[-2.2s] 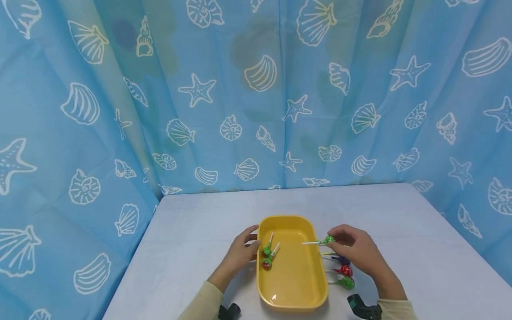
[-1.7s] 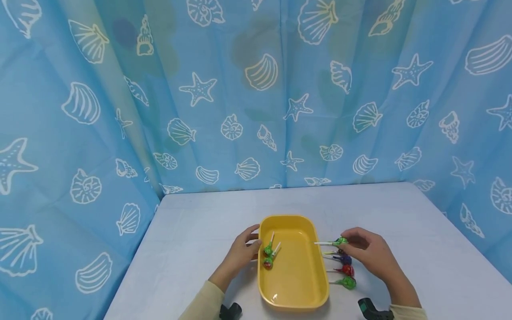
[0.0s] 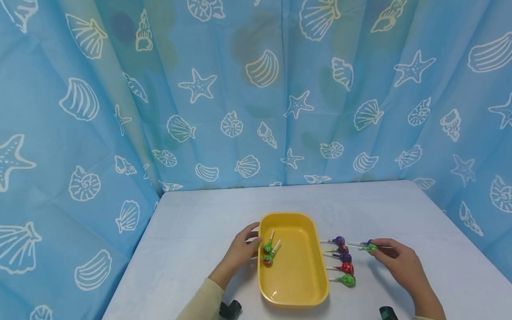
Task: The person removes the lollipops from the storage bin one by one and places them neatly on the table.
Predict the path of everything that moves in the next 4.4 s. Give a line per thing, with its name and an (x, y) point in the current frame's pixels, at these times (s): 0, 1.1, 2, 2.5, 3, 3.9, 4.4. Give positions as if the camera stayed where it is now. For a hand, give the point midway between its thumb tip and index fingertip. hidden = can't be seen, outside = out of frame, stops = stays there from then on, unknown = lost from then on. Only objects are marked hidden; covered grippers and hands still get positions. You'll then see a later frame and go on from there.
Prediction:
right hand: (370, 242) (376, 246) (382, 242) (375, 232) (357, 221) (318, 213) (308, 213)

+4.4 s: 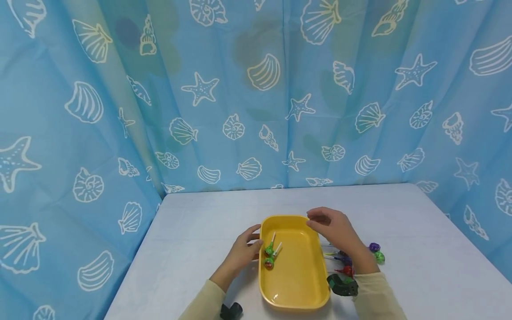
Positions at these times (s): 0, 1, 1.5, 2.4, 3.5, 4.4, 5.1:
green lollipop: (270, 247) (270, 247) (270, 247) (270, 247) (274, 254) (275, 259) (278, 262)
right hand: (309, 216) (294, 222) (287, 225) (272, 235) (276, 244) (276, 252) (279, 254)

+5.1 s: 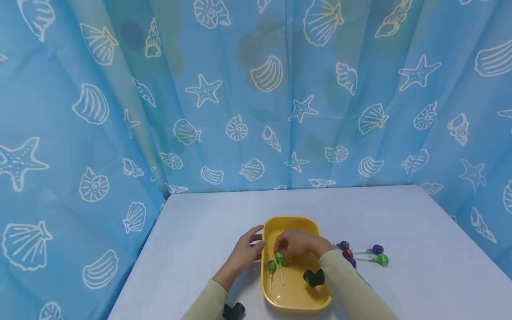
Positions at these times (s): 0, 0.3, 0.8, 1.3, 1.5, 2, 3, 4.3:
green lollipop: (280, 263) (282, 258) (285, 248) (296, 239) (301, 238) (316, 242) (352, 249) (377, 268)
right hand: (282, 254) (285, 250) (291, 240) (301, 232) (306, 232) (320, 235) (356, 243) (386, 265)

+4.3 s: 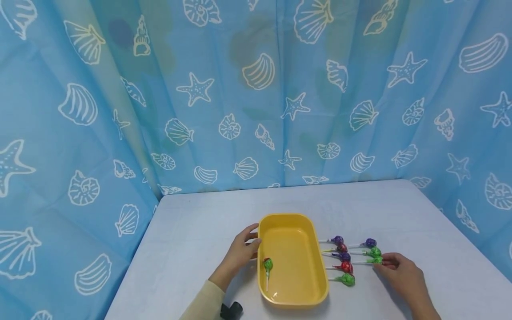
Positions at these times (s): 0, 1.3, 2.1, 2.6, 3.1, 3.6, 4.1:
right hand: (378, 258) (363, 243) (328, 224) (314, 221) (300, 221) (291, 222) (276, 231)

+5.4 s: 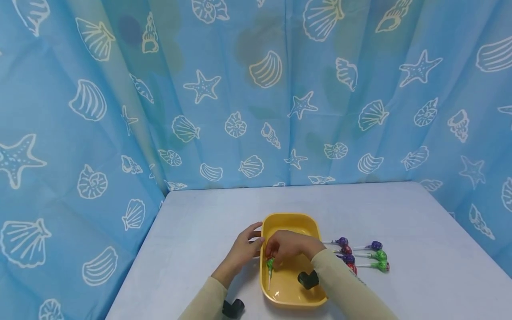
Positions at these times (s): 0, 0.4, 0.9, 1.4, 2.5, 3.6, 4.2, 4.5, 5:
green and red lollipop: (270, 268) (270, 270) (274, 266) (279, 255) (298, 242) (342, 244) (364, 257) (375, 264) (379, 273)
right hand: (274, 258) (274, 259) (278, 255) (285, 245) (306, 235) (349, 239) (371, 251) (381, 257) (385, 268)

